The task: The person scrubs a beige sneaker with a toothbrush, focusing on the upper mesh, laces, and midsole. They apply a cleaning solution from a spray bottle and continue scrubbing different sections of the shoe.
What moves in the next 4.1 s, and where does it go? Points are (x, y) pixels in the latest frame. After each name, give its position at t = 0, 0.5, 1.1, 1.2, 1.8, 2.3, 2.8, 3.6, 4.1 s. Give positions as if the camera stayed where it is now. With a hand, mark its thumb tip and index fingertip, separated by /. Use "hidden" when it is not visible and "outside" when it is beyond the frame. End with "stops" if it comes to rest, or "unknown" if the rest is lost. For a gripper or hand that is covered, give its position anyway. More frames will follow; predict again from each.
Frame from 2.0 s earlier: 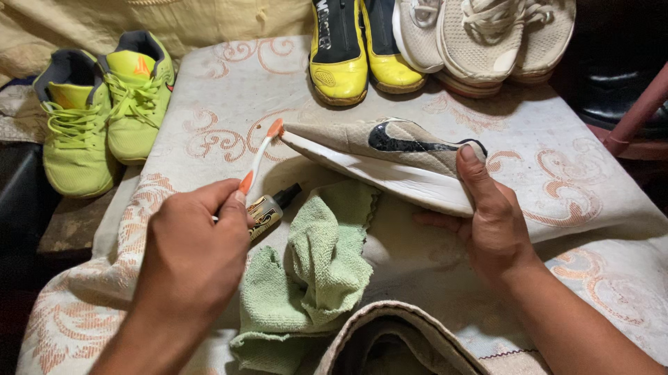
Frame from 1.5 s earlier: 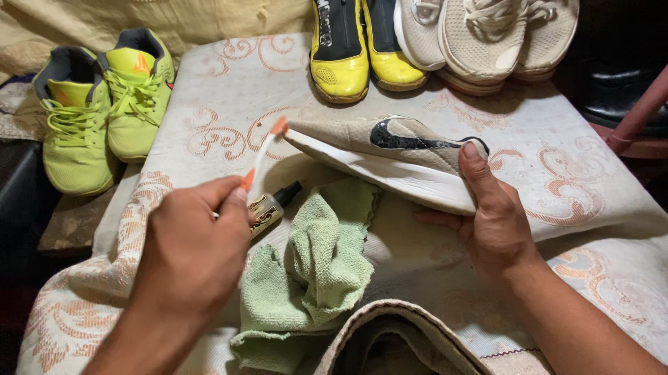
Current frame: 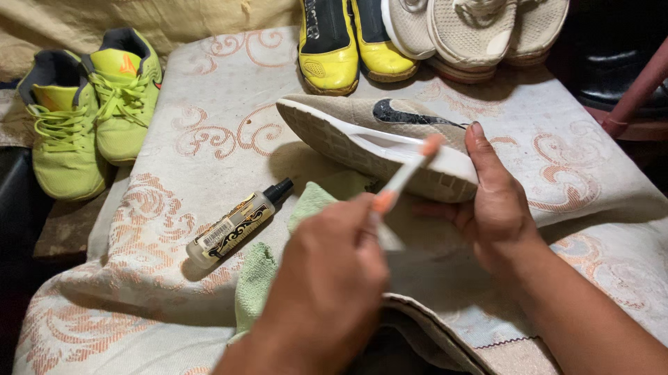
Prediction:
white and orange toothbrush: (386, 199) (399, 214) (367, 209) (337, 199) (352, 207) (417, 217) (427, 208) (418, 161) (356, 147)
left hand: (370, 221)/(378, 228) (381, 233)/(388, 233) (356, 224)/(362, 227) (327, 216)/(333, 224) (346, 216)/(357, 231) (397, 236)/(398, 236) (409, 228)/(406, 234) (408, 199)/(404, 209) (348, 172)/(355, 198)
right hand: (480, 128)/(433, 149) (479, 125)/(428, 151) (481, 128)/(429, 147) (480, 129)/(432, 144) (482, 124)/(429, 138) (493, 131)/(437, 159) (499, 140)/(445, 170) (497, 146)/(440, 164) (500, 137)/(431, 157)

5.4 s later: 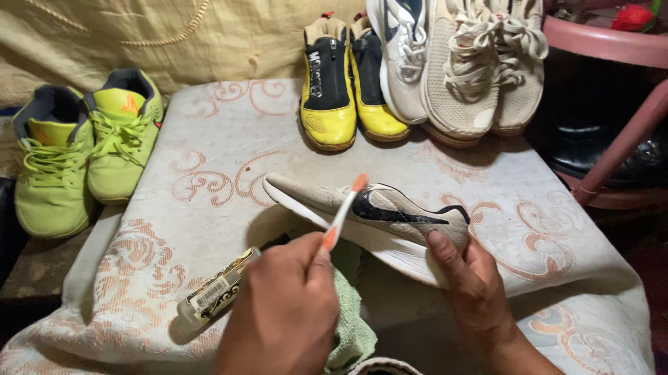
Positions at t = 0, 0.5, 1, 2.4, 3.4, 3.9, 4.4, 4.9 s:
beige sneaker with black swoosh: (371, 221) (366, 225) (375, 205) stops
white and orange toothbrush: (331, 236) (310, 243) (303, 224) (387, 243) (356, 231) (340, 231) (285, 214) (256, 213)
left hand: (321, 246)/(327, 247) (297, 266)/(309, 259) (297, 238)/(305, 235) (372, 255)/(376, 246) (342, 236)/(346, 230) (325, 241)/(332, 236) (279, 234)/(284, 228) (245, 237)/(251, 221)
right hand: (437, 230)/(420, 223) (435, 233)/(422, 234) (456, 201)/(419, 215) (459, 200)/(417, 215) (453, 206)/(413, 222) (453, 200)/(416, 218) stops

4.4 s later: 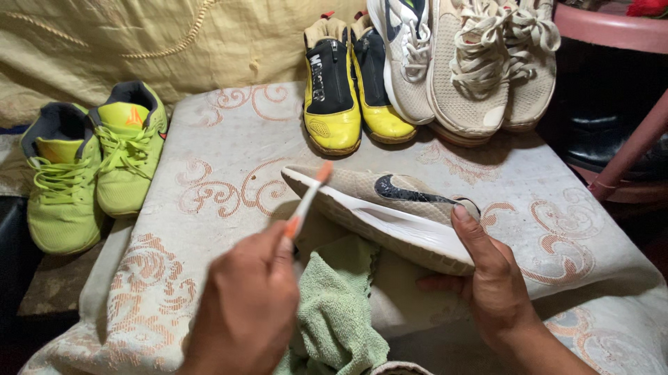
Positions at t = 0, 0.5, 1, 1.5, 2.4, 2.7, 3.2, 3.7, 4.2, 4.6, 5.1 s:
white and orange toothbrush: (292, 226) (263, 226) (242, 232) (244, 237) (309, 262) (277, 245) (336, 261) (402, 276) (417, 282) (369, 263) (331, 251)
left hand: (286, 247)/(292, 240) (253, 251)/(258, 234) (235, 256)/(242, 242) (233, 259)/(246, 249) (294, 281)/(300, 258) (274, 267)/(276, 243) (332, 283)/(334, 262) (385, 295)/(391, 276) (402, 297)/(400, 299) (361, 281)/(372, 276) (322, 270)/(332, 262)
right hand: (462, 202)/(423, 222) (462, 203)/(423, 222) (460, 209)/(423, 225) (458, 213)/(421, 226) (455, 209)/(422, 225) (457, 203)/(422, 222) (466, 197)/(435, 214) (474, 200)/(433, 220) (477, 203)/(440, 223) (476, 200)/(430, 218) (477, 199)/(433, 218)

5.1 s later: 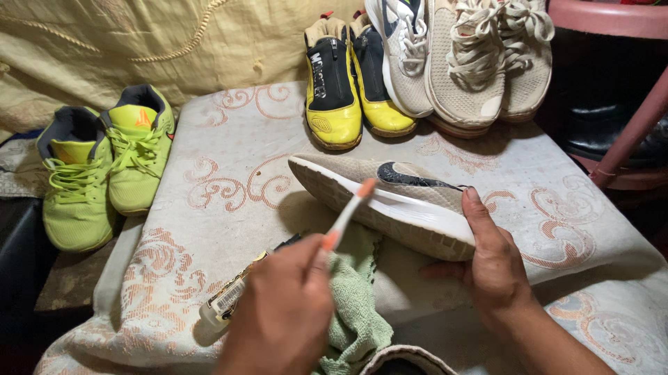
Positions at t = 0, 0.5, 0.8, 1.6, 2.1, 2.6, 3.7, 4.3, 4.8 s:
beige sneaker with black swoosh: (383, 200) (380, 200) (382, 201) (380, 201) (375, 204) (350, 212) (341, 208) (346, 189) (347, 191)
white and orange toothbrush: (331, 241) (418, 272) (374, 258) (359, 269) (256, 232) (211, 236) (325, 277) (331, 257) (345, 247)
left hand: (322, 259)/(332, 252) (403, 289)/(403, 284) (369, 277)/(372, 270) (351, 282)/(355, 274) (249, 253)/(257, 239) (213, 212)/(223, 245) (316, 264)/(354, 302) (329, 268)/(329, 274) (347, 260)/(352, 272)
right hand: (471, 187)/(431, 209) (474, 191)/(431, 209) (471, 188)/(427, 215) (467, 186)/(429, 213) (441, 192)/(426, 204) (451, 199)/(423, 173) (375, 231)/(357, 207) (437, 183)/(396, 191) (437, 194)/(397, 199)

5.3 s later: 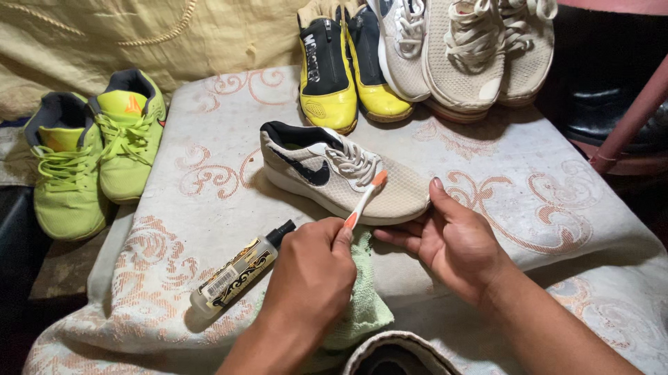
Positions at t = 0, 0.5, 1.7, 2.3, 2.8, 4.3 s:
white and orange toothbrush: (351, 221) (393, 237) (385, 228) (342, 228) (330, 239) (360, 202)
left hand: (355, 226)/(358, 240) (387, 244)/(389, 259) (379, 236)/(380, 257) (342, 234)/(337, 251) (327, 244)/(325, 252) (358, 203)/(356, 225)
right hand: (438, 181)/(394, 187) (441, 180)/(404, 192) (437, 181)/(396, 193) (433, 179)/(392, 188) (413, 197)/(413, 177) (409, 206)/(393, 191)

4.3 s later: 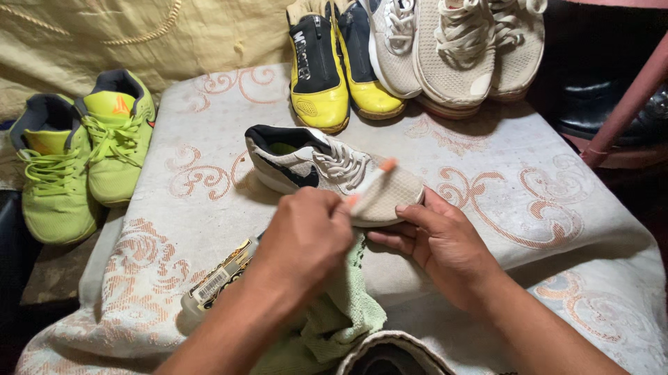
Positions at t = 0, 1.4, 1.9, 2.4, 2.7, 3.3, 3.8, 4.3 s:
white and orange toothbrush: (352, 202) (367, 231) (348, 229) (318, 241) (338, 210) (318, 232) (348, 244) (355, 240)
left hand: (349, 203)/(348, 226) (362, 236)/(359, 263) (344, 234)/(342, 256) (314, 248)/(312, 266) (335, 215)/(333, 236) (315, 239)/(311, 257) (344, 251)/(342, 271) (354, 248)/(351, 274)
right hand: (401, 205)/(386, 190) (428, 185)/(386, 193) (428, 187)/(391, 193) (426, 189)/(396, 198) stops

